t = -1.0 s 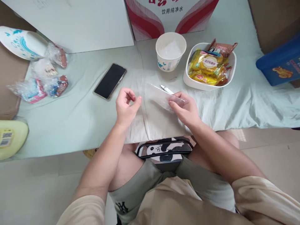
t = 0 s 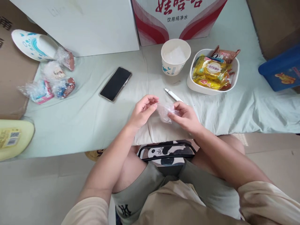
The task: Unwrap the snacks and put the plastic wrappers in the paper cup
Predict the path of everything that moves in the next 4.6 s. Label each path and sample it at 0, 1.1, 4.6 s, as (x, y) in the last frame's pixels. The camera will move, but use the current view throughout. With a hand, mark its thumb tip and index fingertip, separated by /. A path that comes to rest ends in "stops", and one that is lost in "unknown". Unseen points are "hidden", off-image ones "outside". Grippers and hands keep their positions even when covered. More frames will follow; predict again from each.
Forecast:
clear plastic wrap: (61, 88) (61, 88) (120, 75)
brown and blue cookie packets: (66, 88) (66, 88) (127, 80)
left hand: (159, 105)/(158, 102) (147, 104)/(143, 110) (152, 114)/(148, 120)
right hand: (166, 115)/(171, 112) (163, 60)/(164, 65) (130, 95)/(121, 77)

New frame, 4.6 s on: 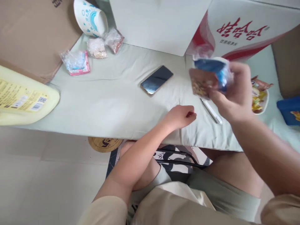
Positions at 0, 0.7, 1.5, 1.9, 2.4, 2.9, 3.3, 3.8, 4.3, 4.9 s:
clear plastic wrap: (210, 72) (209, 102) (196, 93) (196, 91) (197, 88) (208, 106) (198, 108) (203, 105) (205, 105) (190, 118)
brown and blue cookie packets: (209, 77) (205, 104) (195, 93) (193, 92) (196, 88) (204, 106) (200, 112) (205, 110) stops
white utility knife: (212, 111) (212, 108) (213, 105) (215, 101) (207, 108) (214, 104) (228, 105) stops
left hand: (193, 115)/(189, 119) (205, 98)/(197, 97) (196, 100)/(184, 82) (196, 101)/(181, 81) (197, 98)/(180, 80) (202, 103)/(193, 96) (189, 96)/(185, 97) (175, 89)/(174, 89) (185, 108)/(186, 107) (183, 108)/(180, 96)
right hand: (202, 91)/(207, 73) (208, 118)/(202, 109) (208, 110)/(208, 103) (213, 107)/(204, 109) (206, 112)/(198, 115) (214, 107)/(211, 103) (206, 116)/(201, 109) (233, 111)/(228, 104) (218, 116)/(215, 109) (205, 117)/(203, 109)

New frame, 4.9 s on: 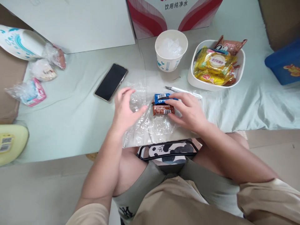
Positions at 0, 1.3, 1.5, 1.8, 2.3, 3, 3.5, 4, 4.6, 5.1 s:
clear plastic wrap: (149, 119) (162, 115) (163, 114) (164, 115) (163, 115) (165, 114) (164, 114) (161, 115) (160, 117) (165, 112)
brown and blue cookie packets: (163, 104) (226, 65) (234, 62) (244, 58) (239, 57) (231, 64) (240, 63) stops
left hand: (144, 107)/(137, 96) (144, 101)/(142, 103) (144, 101)/(142, 103) (145, 102)/(144, 103) (146, 102)/(144, 103) (146, 102)/(144, 103) (146, 102)/(145, 102) (139, 98)/(135, 95) (143, 121)/(141, 113) (127, 111)/(130, 114)
right hand: (169, 111)/(164, 103) (232, 68)/(226, 64) unknown

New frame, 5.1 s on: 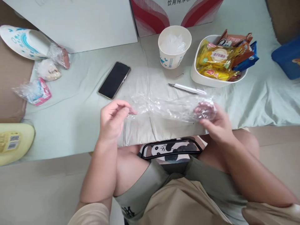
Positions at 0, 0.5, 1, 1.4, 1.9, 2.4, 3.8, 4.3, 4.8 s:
clear plastic wrap: (169, 108) (163, 112) (164, 107) (162, 111) (159, 116) (159, 117) (163, 113) (156, 116) (162, 113)
left hand: (131, 107)/(134, 110) (142, 124)/(139, 122) (138, 114)/(136, 116) (126, 96)/(126, 104) (142, 109)/(137, 117) (140, 109)/(144, 111) (140, 107)/(139, 113) (140, 108)/(138, 115) (141, 108)/(138, 116)
right hand: (196, 118)/(198, 106) (190, 127)/(186, 128) (189, 119)/(191, 109) (188, 116)/(185, 117) (183, 121)/(185, 125) (183, 124)/(184, 128) (201, 107)/(194, 109) (173, 110)/(171, 109) (176, 101)/(175, 99)

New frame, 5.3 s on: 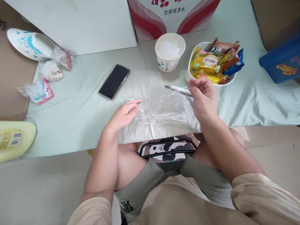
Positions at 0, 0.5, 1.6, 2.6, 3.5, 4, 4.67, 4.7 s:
clear plastic wrap: (164, 106) (158, 110) (157, 109) (160, 103) (160, 103) (163, 113) (160, 109) (160, 109)
left hand: (139, 108)/(136, 115) (134, 103)/(136, 107) (131, 105)/(129, 96) (136, 104)/(127, 87) (149, 98)/(149, 98) (147, 101)/(148, 103) (147, 103)/(147, 96) (148, 103)/(146, 94)
right hand: (191, 88)/(187, 83) (181, 105)/(178, 101) (183, 102)/(177, 95) (172, 102)/(176, 103) (172, 100)/(169, 102) (176, 98)/(179, 100) (170, 100)/(174, 87) (170, 99)/(175, 86)

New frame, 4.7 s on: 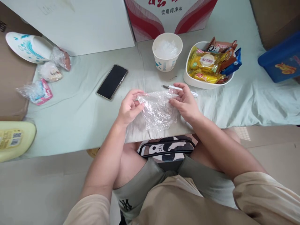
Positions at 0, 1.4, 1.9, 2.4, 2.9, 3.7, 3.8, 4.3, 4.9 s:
clear plastic wrap: (157, 109) (157, 111) (156, 102) (162, 100) (159, 106) (159, 107) (157, 106) (151, 38) hidden
left hand: (145, 103)/(144, 94) (137, 100)/(138, 104) (145, 103)/(139, 92) (159, 112)/(155, 96) (154, 107)/(156, 111) (156, 110)/(152, 107) (152, 106)/(145, 103) (145, 54)/(144, 48) (171, 57)/(172, 55)
right hand: (167, 100)/(172, 86) (171, 102)/(168, 105) (164, 107)/(169, 93) (164, 108)/(168, 108) (163, 107)/(165, 98) (164, 103)/(166, 102) (165, 105)/(166, 103) (170, 108)/(165, 109) (169, 106)/(164, 109)

